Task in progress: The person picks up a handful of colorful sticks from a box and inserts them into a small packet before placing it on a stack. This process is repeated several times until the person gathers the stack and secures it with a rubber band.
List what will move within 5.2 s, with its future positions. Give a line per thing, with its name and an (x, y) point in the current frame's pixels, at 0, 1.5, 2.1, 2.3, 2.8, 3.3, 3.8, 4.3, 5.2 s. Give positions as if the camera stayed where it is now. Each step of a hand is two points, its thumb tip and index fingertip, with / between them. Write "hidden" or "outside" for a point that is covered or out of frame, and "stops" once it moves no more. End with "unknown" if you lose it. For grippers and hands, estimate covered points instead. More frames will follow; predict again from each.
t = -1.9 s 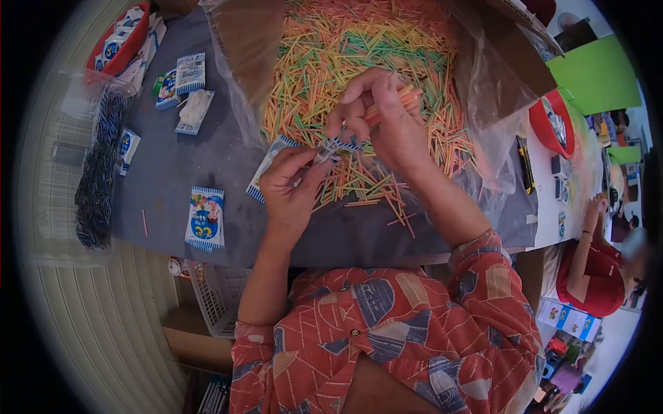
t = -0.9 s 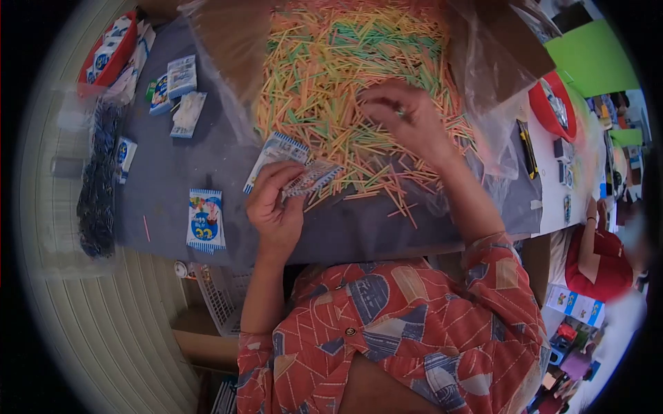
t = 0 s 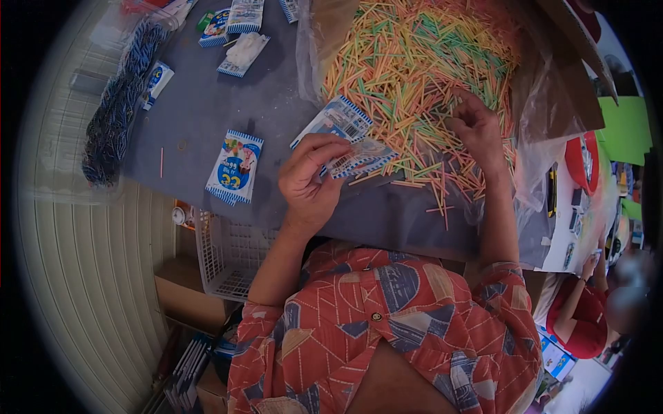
blue and white packet: (360, 159) (387, 166) (376, 172) (378, 172) (379, 175) (369, 175) (369, 175) (363, 178) (353, 184)
a few colorful sticks: hidden (447, 167) (399, 170) (422, 160) (397, 177) hidden hidden hidden hidden
left hand: (342, 169)/(344, 147) (380, 175)/(375, 164) (374, 181)/(374, 167) (372, 178)/(371, 165) (375, 183)/(370, 170) (373, 185)/(368, 169) (370, 183)/(367, 167) (368, 188)/(363, 175) (359, 198)/(357, 181)
right hand: (455, 122)/(450, 105) (469, 172)/(478, 167) (400, 171)/(410, 160) (409, 162)/(425, 146) (403, 173)/(409, 161) (383, 187)/(380, 168) (394, 175)/(380, 161) (383, 196)/(364, 169) (369, 206)/(351, 188)

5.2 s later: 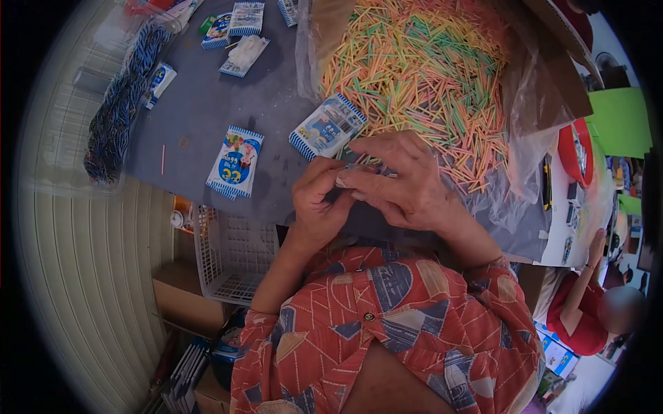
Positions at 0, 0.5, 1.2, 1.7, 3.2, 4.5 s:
blue and white packet: (350, 174) (339, 183) (242, 162) stops
blue and white packet: (327, 127) (327, 127) (336, 118) (342, 115) (361, 114) (377, 125)
bunch of colorful sticks: hidden hidden hidden (417, 48) (451, 74) (389, 121)
left hand: (356, 188)/(354, 170) (338, 196)/(332, 183) (343, 145)/(340, 129) (340, 131)/(338, 127) (353, 130)/(344, 124) (368, 133)/(367, 119)
right hand: (366, 192)/(348, 171) (366, 192)/(358, 176) (414, 92)/(402, 81) (429, 64)/(425, 52) (453, 44)/(389, 63) (420, 95)/(429, 55)

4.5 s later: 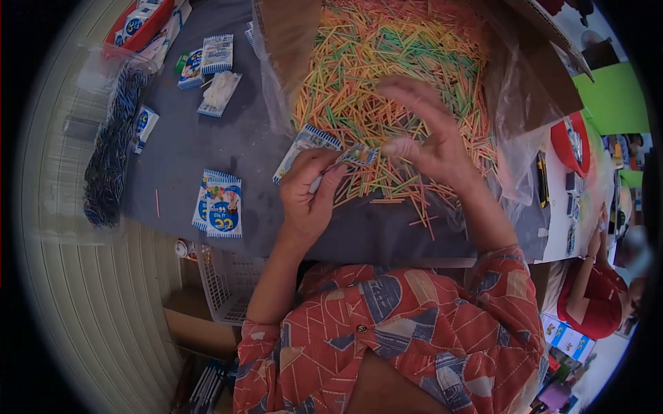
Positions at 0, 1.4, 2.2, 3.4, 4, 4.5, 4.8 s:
blue and white packet: (347, 161) (363, 208) (303, 231) (225, 209) stops
blue and white packet: (302, 148) (302, 148) (302, 148) (302, 148) (314, 158) stops
bunch of colorful sticks: hidden hidden hidden hidden hidden (410, 91) (441, 79)
left hand: (340, 169)/(338, 155) (374, 215)/(369, 208) (329, 227)/(323, 217) (311, 190)/(301, 166) (317, 177)/(313, 179) (312, 183)/(308, 177) (305, 174)/(303, 170)
right hand: (387, 126)/(391, 81) (406, 226)/(412, 221) (357, 250)/(352, 244) (416, 81)/(425, 81) (408, 73)/(412, 69) (397, 79)/(403, 77) (437, 55)/(399, 69)

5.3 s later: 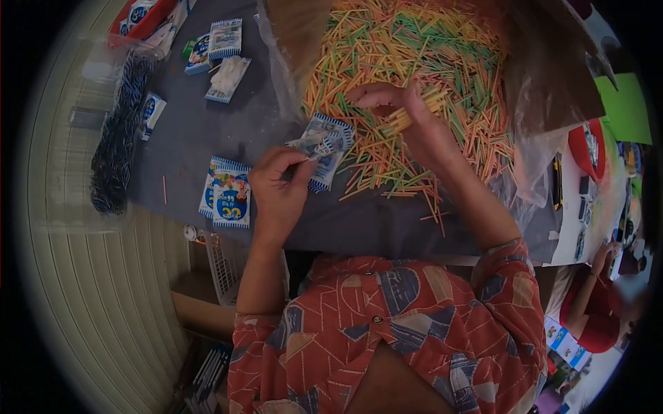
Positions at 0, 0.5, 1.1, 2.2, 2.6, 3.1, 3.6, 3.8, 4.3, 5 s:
blue and white packet: (316, 148) (335, 141) (369, 134) (238, 195) stops
blue and white packet: (331, 166) (331, 166) (331, 166) (331, 166) (326, 139) (324, 144) (321, 144) (330, 143) (388, 133) (303, 175)
bunch of colorful sticks: (416, 110) (388, 105) hidden hidden hidden hidden hidden hidden hidden hidden
bunch of colorful sticks: hidden hidden hidden hidden hidden (452, 57) (454, 75) (471, 84) (471, 103) hidden
left hand: (309, 162)/(307, 157) (342, 159)/(335, 147) (362, 161)/(355, 146) (330, 162)/(327, 154) (328, 161)/(326, 152) (316, 167)/(317, 156) (310, 169)/(313, 159) (325, 160)/(319, 149) (385, 148)/(381, 137) (391, 158)/(390, 140)
right hand: (414, 78)/(355, 104) (381, 73)/(318, 106) (379, 94)/(332, 75) (426, 84)/(424, 72) (423, 72)/(431, 75) (429, 54)/(427, 64) (434, 59)/(414, 63) (462, 58)/(410, 62) (460, 91)/(381, 83) (383, 148)/(351, 122)

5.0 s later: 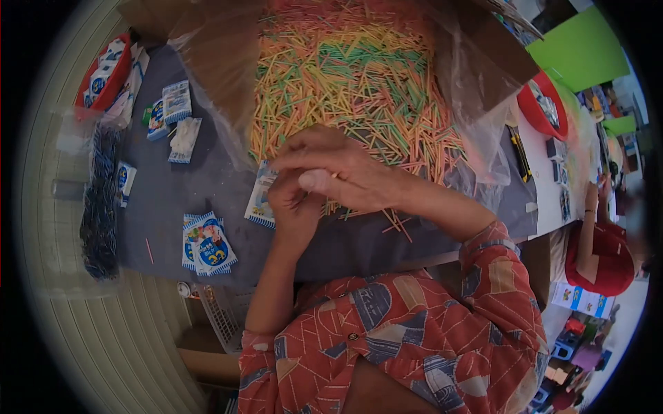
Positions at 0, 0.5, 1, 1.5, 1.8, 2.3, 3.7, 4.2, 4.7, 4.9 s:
blue and white packet: (261, 216) (229, 246) (220, 248) (220, 248) (220, 248) (220, 248) (220, 248) hidden hidden hidden
blue and white packet: (261, 197) (261, 197) (277, 187) (274, 187) (271, 186) (326, 168) (272, 228) (247, 234) (229, 247) (229, 247)
bunch of colorful sticks: hidden hidden hidden (402, 75) (382, 90) (394, 114) hidden hidden hidden hidden
left hand: (331, 184)/(326, 168) (226, 251)/(221, 245) (289, 215)/(280, 196) (273, 210)/(271, 198) (271, 213)/(271, 202) (324, 185)/(317, 178) (269, 240)/(262, 224) (240, 252)/(236, 239) (284, 209)/(274, 192) (290, 202)/(282, 190)
right hand: (305, 180)/(279, 163) (364, 118)/(362, 109) (411, 121)/(408, 107) (386, 80)/(384, 82) (365, 88)/(369, 107) (415, 79)/(366, 121) (335, 128)/(306, 123) (364, 77)/(358, 67) (349, 69)/(356, 74) (352, 75)/(358, 71)

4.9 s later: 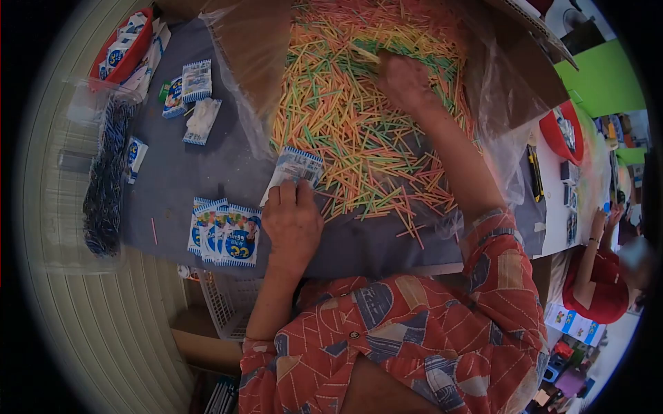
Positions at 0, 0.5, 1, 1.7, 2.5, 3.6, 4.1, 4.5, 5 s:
blue and white packet: (294, 173) (299, 176) (296, 177) (297, 179) (328, 163) (384, 128) (382, 128) (257, 235) (242, 234)
bunch of colorful sticks: (371, 57) (381, 77) (397, 79) (422, 83) (382, 138) (444, 98) hidden hidden hidden
left hand: (308, 197)/(302, 183) (298, 194)/(296, 187) (304, 203)/(302, 193) (290, 203)/(290, 193) (333, 179)/(324, 168) (380, 152)/(374, 140) (381, 148)/(377, 130) (253, 240)/(247, 233) (309, 204)/(305, 185)
right hand: (382, 74)/(388, 70) (377, 89)/(374, 84) (382, 98)/(382, 90) (399, 82)/(390, 89) (348, 134)/(315, 138) (429, 74)/(386, 81) (399, 103)/(371, 76) (418, 108)/(409, 88) (432, 97)/(424, 88)

